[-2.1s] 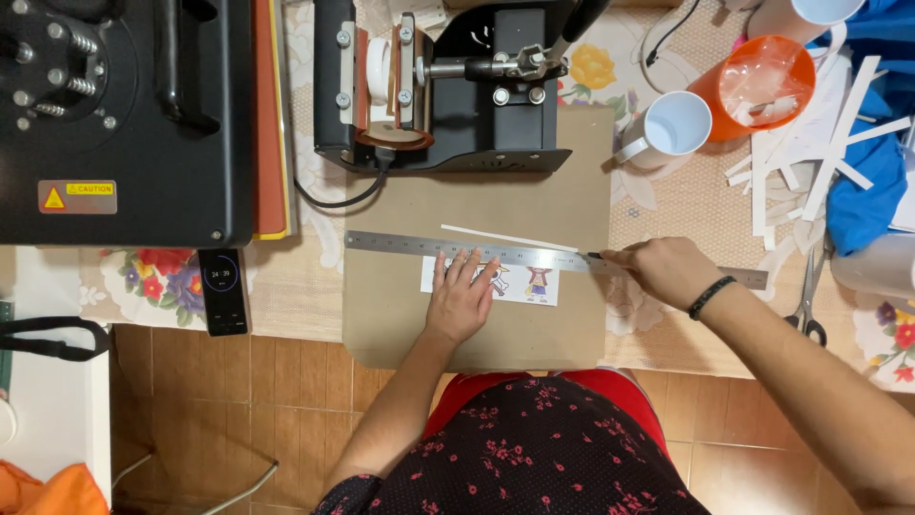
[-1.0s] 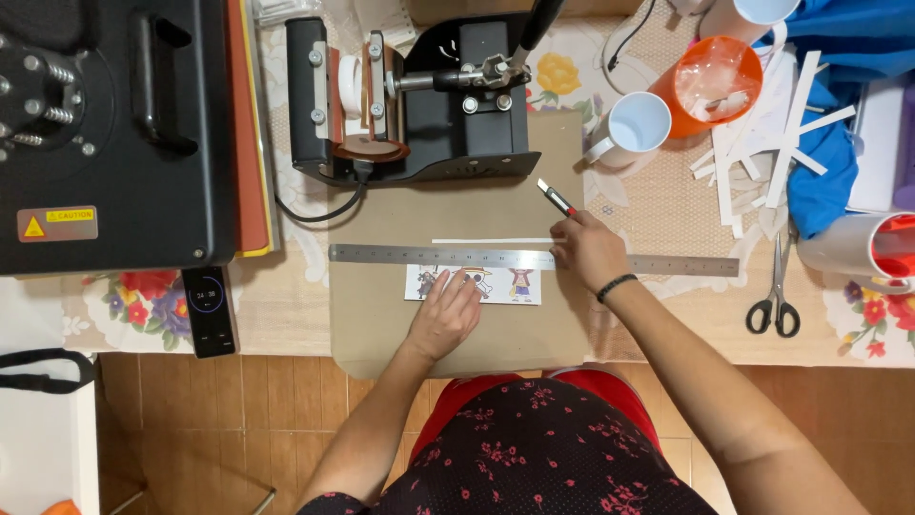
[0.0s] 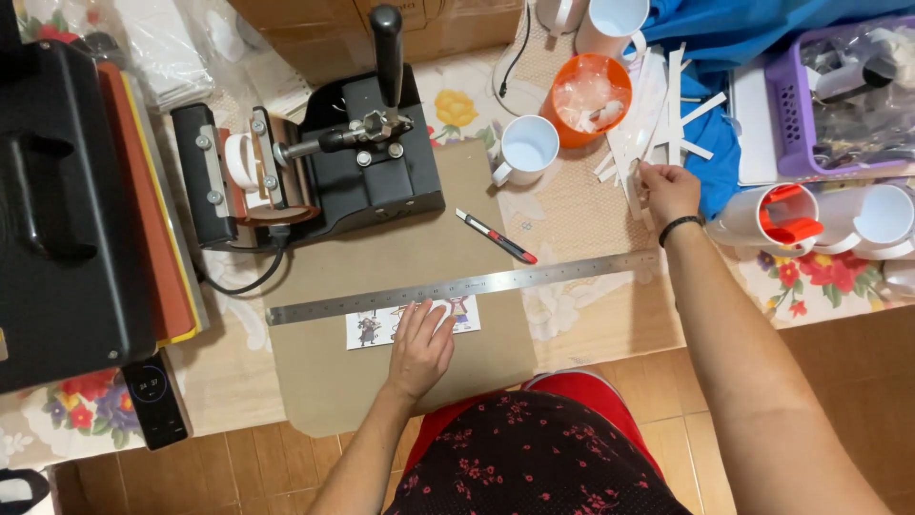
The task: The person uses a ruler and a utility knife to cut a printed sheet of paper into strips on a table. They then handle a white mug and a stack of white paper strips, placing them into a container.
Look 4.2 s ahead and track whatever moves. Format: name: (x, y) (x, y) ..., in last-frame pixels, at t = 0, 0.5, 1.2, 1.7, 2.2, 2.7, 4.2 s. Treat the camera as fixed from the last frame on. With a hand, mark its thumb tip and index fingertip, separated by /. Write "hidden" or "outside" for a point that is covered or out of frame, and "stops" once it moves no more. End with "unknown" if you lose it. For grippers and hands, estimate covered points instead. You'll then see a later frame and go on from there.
small piece of white tape: hidden hidden hidden (662, 198) (647, 235) (592, 289) (554, 319)
left hand: (450, 331)/(453, 319) (440, 336)/(441, 323) (436, 321)/(438, 313) (631, 214)/(636, 206) (638, 229)/(639, 230) (590, 286)/(593, 289) (552, 317)/(557, 325)
right hand: (642, 165)/(645, 170) (518, 279)/(517, 275) (688, 204)/(693, 197) (661, 203)/(668, 188) (652, 235)/(656, 227) (600, 292)/(596, 282) (562, 316)/(551, 307)

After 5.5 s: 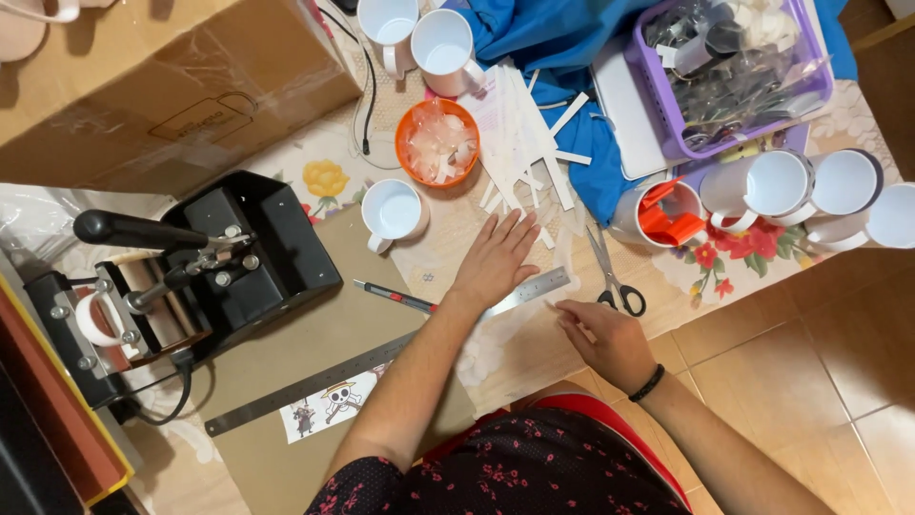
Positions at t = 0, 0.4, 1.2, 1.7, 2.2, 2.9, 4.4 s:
long steel ruler: (395, 349) (395, 349) (397, 349) (395, 351) (390, 352) (384, 346) (383, 366)
cartoon-printed paper sheet: (337, 401) (337, 401) (337, 401) (337, 401) (334, 411) (339, 399) (335, 321)
small piece of white tape: (550, 303) (550, 268) (494, 263) (476, 273) (463, 275) (421, 312) hidden
left hand: (542, 267)/(538, 227) (495, 291)/(486, 247) (416, 356)/(407, 336) (413, 353)/(402, 333) (412, 378)/(403, 363) (378, 411)/(378, 403) (500, 251)/(508, 220)
right hand: (563, 320)/(558, 305) (554, 300)/(554, 269) (518, 307)/(500, 267) (501, 320)/(482, 279) (484, 322)/(469, 277) (457, 329)/(427, 311) (522, 272)/(529, 239)

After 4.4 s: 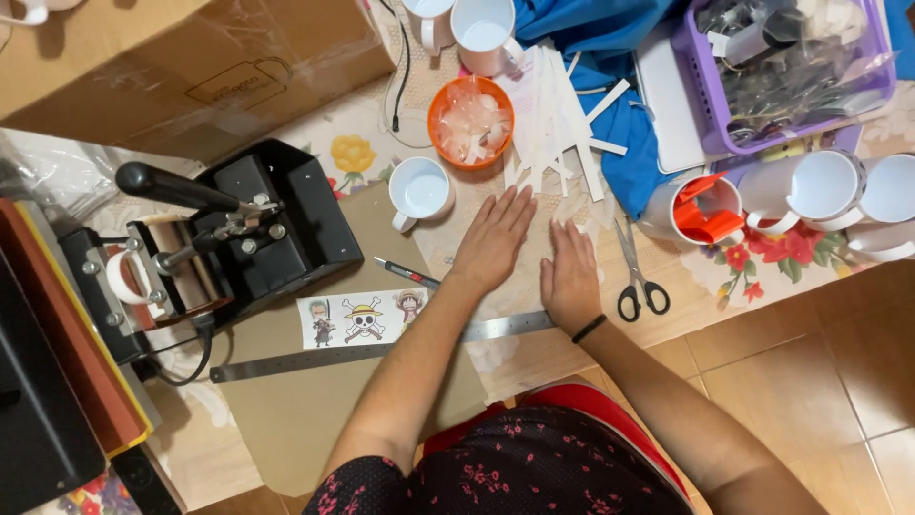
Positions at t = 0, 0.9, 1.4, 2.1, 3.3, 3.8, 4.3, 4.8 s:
cartoon-printed paper sheet: (363, 319) (363, 319) (363, 319) (363, 319) (363, 319) (363, 319) (363, 319) (366, 273)
small piece of white tape: hidden (605, 138) (607, 114) hidden hidden hidden hidden hidden
left hand: (524, 233)/(534, 202) (542, 248)/(548, 218) (436, 301)/(438, 282) (426, 371)/(426, 358) (393, 426)/(405, 419) (429, 310)/(434, 318) (466, 163)/(457, 167) (331, 311)/(303, 317)
right hand: (545, 257)/(554, 223) (596, 186)/(602, 146) (590, 169)/(609, 122) (437, 383)/(462, 333) (405, 439)/(372, 404) (476, 393)/(483, 357) (543, 342)/(567, 294) (412, 218)/(380, 195)

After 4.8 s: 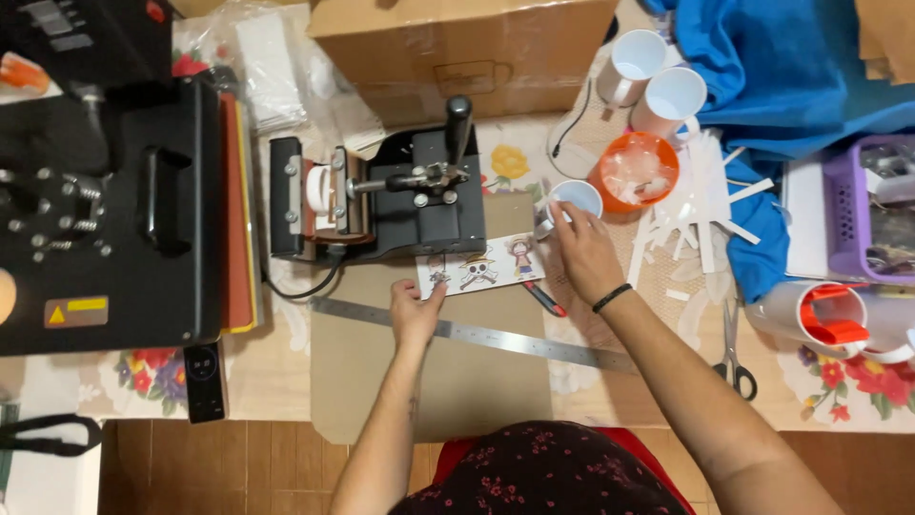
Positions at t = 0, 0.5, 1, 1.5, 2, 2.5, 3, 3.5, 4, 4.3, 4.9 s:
cartoon-printed paper sheet: (480, 266) (485, 263) (485, 264) (479, 327) (434, 366) (445, 367) (504, 382) (492, 365) (448, 332) (459, 334) (448, 303)
white ceramic mug: (570, 209) (580, 232) (608, 284) (529, 347) (475, 408) (462, 384) (438, 367) (469, 347) (446, 349) (456, 347) (445, 328)
small piece of white tape: hidden hidden hidden (576, 237) (486, 260) (484, 241) (495, 242) (549, 224) (552, 254) (520, 229) (500, 220)
left hand: (443, 287)/(410, 283) (456, 279)/(425, 281) (443, 277)/(416, 291) (442, 334)/(443, 317) (359, 366)/(425, 354) (422, 409)/(448, 332) (392, 357)/(446, 320) (406, 352)/(441, 305) (447, 412)/(400, 343) (449, 399)/(428, 363) (436, 377)/(408, 320)
right hand: (564, 230)/(553, 199) (587, 251)/(610, 194) (614, 303)/(664, 250) (571, 360)/(579, 244) (515, 407)/(495, 267) (495, 387)/(491, 247) (522, 426)/(501, 254) (501, 364)/(558, 233) (492, 389)/(561, 267) (475, 339)/(529, 233) (467, 317)/(512, 224)

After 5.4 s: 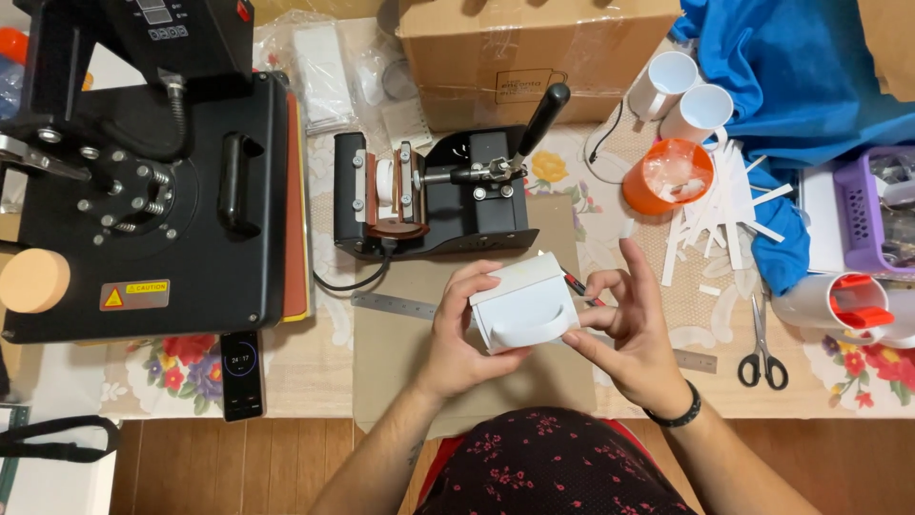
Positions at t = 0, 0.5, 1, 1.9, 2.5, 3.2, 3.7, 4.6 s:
cartoon-printed paper sheet: (516, 279) (526, 288) (529, 292) (534, 287) (515, 268) (517, 269) (514, 267) (531, 256)
white ceramic mug: (523, 303) (530, 311) (534, 316) (535, 296) (516, 274) (516, 274) (514, 273) (532, 276)
small piece of white tape: (628, 230) (635, 209) (656, 220) (660, 184) (612, 216) (602, 226) (588, 237) hidden
left hand: (531, 353)/(495, 283) (534, 361)/(506, 293) (539, 370)/(507, 300) (530, 343)/(535, 323) (538, 314)/(554, 310) (542, 313)/(557, 311) (542, 312)/(556, 313) (531, 324)/(506, 261)
right hand: (573, 338)/(632, 242) (583, 312)/(638, 217) (577, 362)/(660, 231) (604, 269)/(661, 193) (570, 290)/(616, 228) (564, 282)/(607, 233) (555, 286)/(595, 242) (636, 258)/(652, 222)

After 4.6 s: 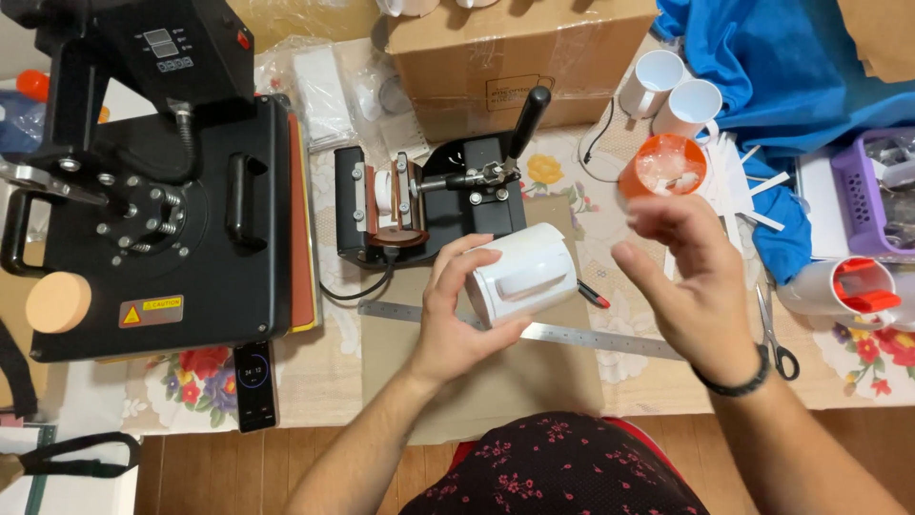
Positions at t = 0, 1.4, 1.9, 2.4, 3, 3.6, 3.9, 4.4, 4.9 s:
cartoon-printed paper sheet: (520, 255) (530, 318) (533, 317) (540, 309) (543, 311) (540, 323) (540, 333) hidden hidden
white ceramic mug: (522, 275) (529, 303) (530, 301) (533, 296) (537, 299) (538, 307) (548, 319) (639, 253) (645, 230)
left hand: (524, 322)/(496, 260) (530, 336)/(516, 267) (530, 343)/(507, 266) (537, 335)/(511, 262) (546, 344)/(511, 261) (540, 321)/(527, 276) (532, 317)/(531, 303) (498, 306)/(501, 301) (516, 312)/(516, 305)
right hand: (620, 250)/(633, 214) (554, 299)/(564, 294) (591, 296)/(621, 235) (557, 326)/(573, 254) (558, 311)/(576, 251) (564, 352)/(568, 344) (565, 363)/(578, 358) (640, 280)/(640, 280) (646, 257)/(641, 234)

